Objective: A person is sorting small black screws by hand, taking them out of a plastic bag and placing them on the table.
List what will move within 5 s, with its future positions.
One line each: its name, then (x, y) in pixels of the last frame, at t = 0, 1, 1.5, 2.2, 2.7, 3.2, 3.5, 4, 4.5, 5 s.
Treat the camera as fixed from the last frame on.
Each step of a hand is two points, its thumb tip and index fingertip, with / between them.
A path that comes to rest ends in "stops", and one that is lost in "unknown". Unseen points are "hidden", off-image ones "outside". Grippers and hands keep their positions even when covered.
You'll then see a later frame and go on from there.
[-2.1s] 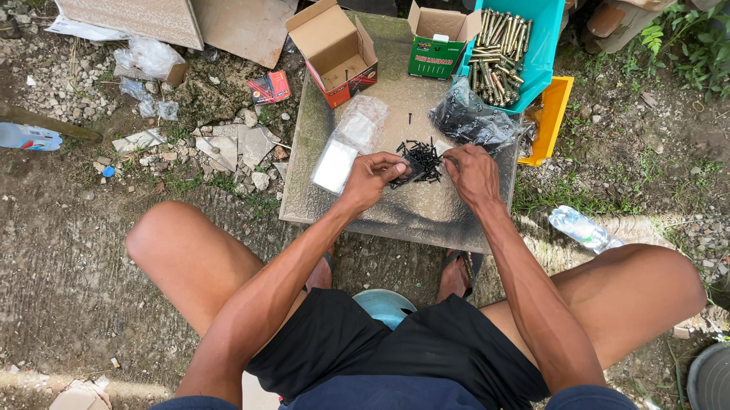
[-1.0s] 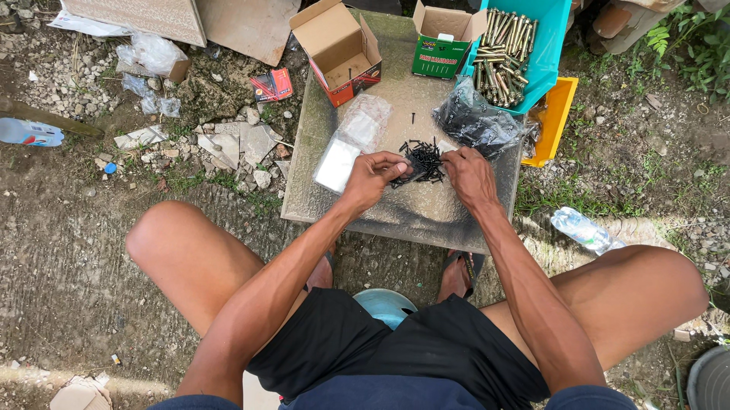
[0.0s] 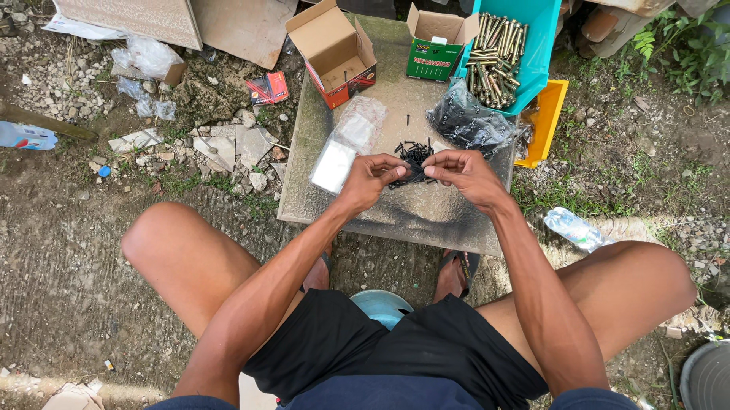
small clear plastic bag of black screws: (406, 174) (401, 173) (401, 172) (405, 174) (404, 174) (394, 163) (396, 164) (401, 167) stops
left hand: (409, 169)/(410, 161) (403, 167)/(405, 159) (404, 166)/(406, 160) (408, 167)/(409, 161) (408, 168)/(409, 161) (388, 145)/(394, 142) (393, 149)/(401, 147) (399, 158)/(405, 151) stops
right hand: (425, 171)/(423, 162) (444, 187)/(443, 180) (443, 182)/(443, 178) (427, 176)/(426, 171) (427, 173)/(425, 170) (437, 165)/(437, 163) (437, 186)/(436, 177) (437, 189)/(437, 186) stops

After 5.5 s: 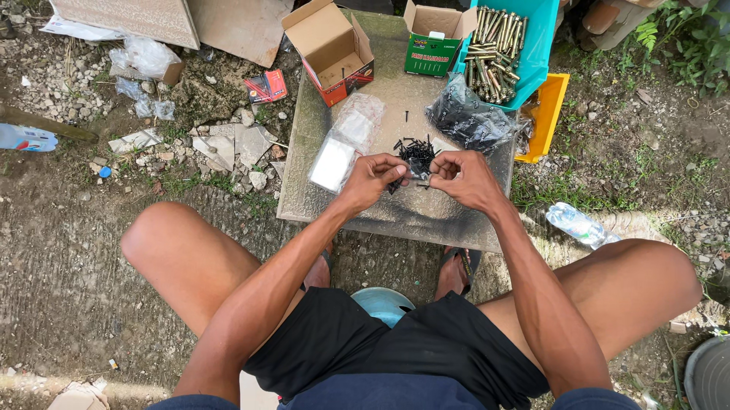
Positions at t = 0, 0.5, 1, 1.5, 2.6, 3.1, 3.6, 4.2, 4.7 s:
left hand: (406, 168)/(409, 165) (407, 165)/(412, 162) (402, 161)/(407, 159) (401, 159)/(405, 157) (403, 163)/(407, 161) (404, 161)/(408, 159) (390, 150)/(401, 146) (401, 159)/(406, 156) (400, 159)/(403, 155)
right hand: (428, 182)/(433, 176) (429, 180)/(427, 170) (439, 185)/(432, 180) (426, 187)/(425, 185) (428, 169)/(427, 165) (429, 164)/(428, 163) (432, 168)/(433, 161) (422, 181)/(426, 175) (430, 161)/(429, 156)

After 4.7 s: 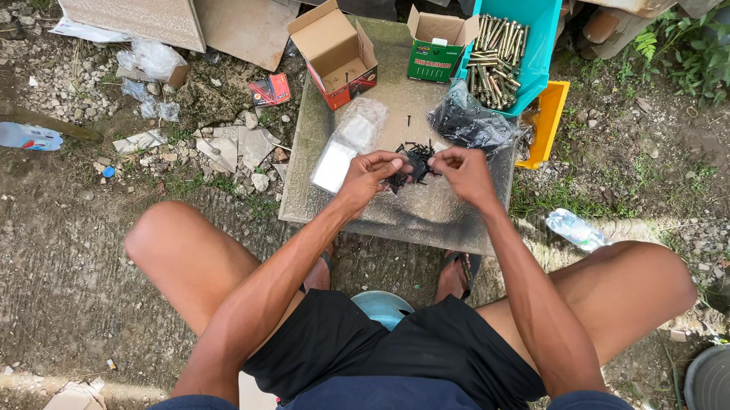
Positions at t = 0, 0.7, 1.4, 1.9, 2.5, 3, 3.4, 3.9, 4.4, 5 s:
left hand: (402, 162)/(406, 158) (411, 170)/(415, 166) (398, 156)/(408, 152) (395, 156)/(407, 151) (405, 170)/(405, 163) (408, 171)/(408, 162) (408, 169)/(408, 162) (396, 156)/(404, 148) (388, 153)/(400, 155) (397, 151)/(402, 149)
right hand: (432, 164)/(431, 160) (427, 169)/(429, 164) (426, 186)/(421, 179) (424, 189)/(426, 187) (436, 161)/(437, 154) (429, 168)/(429, 159) (426, 168)/(425, 163) (434, 167)/(435, 166) (422, 196)/(426, 191) (426, 190)/(428, 190)

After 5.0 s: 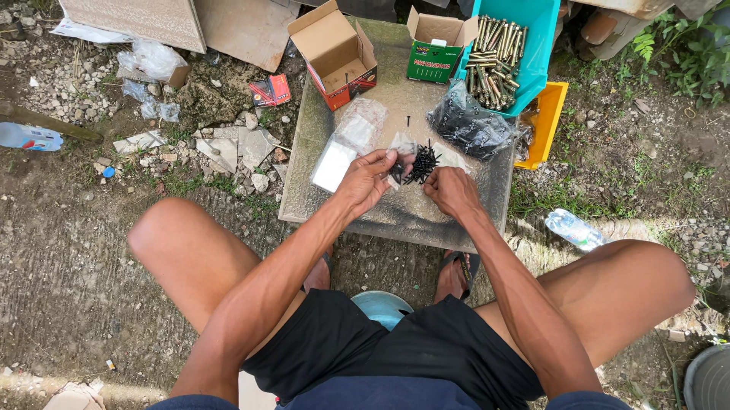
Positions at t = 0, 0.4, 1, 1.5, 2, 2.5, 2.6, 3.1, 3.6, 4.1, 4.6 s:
small clear plastic bag of black screws: (399, 162) (410, 149) (419, 115) (422, 108) (411, 123) (423, 122) (426, 123) (425, 131) (423, 129) (421, 129) (418, 140)
left hand: (397, 151)/(402, 150) (408, 148)/(410, 136) (427, 133)/(424, 107) (427, 126)/(427, 101) (418, 135)/(420, 110) (431, 136)/(438, 112) (432, 137)/(439, 114) (434, 144)/(440, 122) (431, 141)/(437, 121) (428, 136)/(432, 115) (431, 151)/(440, 131)
right hand: (426, 191)/(428, 191) (426, 188)/(428, 189) (422, 184)/(427, 182) (434, 164)/(433, 165) (483, 139)/(477, 144) (474, 107)/(469, 116) (472, 105)/(469, 113) (455, 109)/(458, 114) (468, 102)/(466, 99) (470, 75)/(466, 80) (434, 134)/(437, 124)

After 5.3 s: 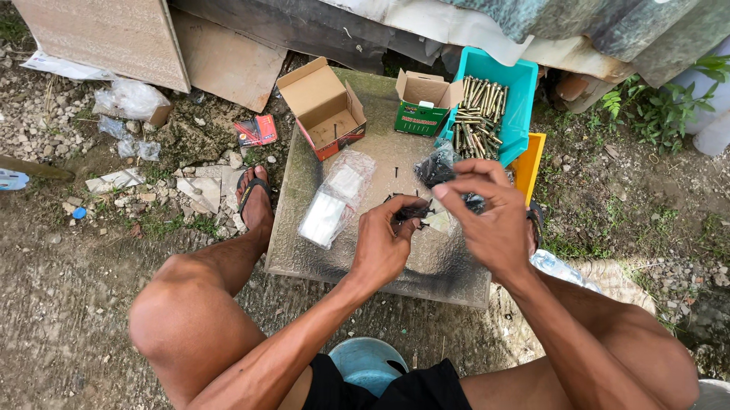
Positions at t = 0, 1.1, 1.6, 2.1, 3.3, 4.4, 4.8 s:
small clear plastic bag of black screws: (413, 211) (391, 194) (388, 195) (402, 206) (407, 211) (398, 198) (400, 201)
left hand: (416, 224)/(428, 206) (397, 201)/(397, 182) (395, 202)/(396, 186) (405, 212)/(413, 195) (411, 219)/(420, 201) (402, 206)/(405, 188) (403, 209)/(407, 192)
right hand: (437, 190)/(440, 190) (415, 220)/(412, 213) (421, 219)/(421, 211) (447, 197)/(443, 193) (437, 195)/(438, 181) (398, 315)/(399, 313) (389, 311)/(392, 310)

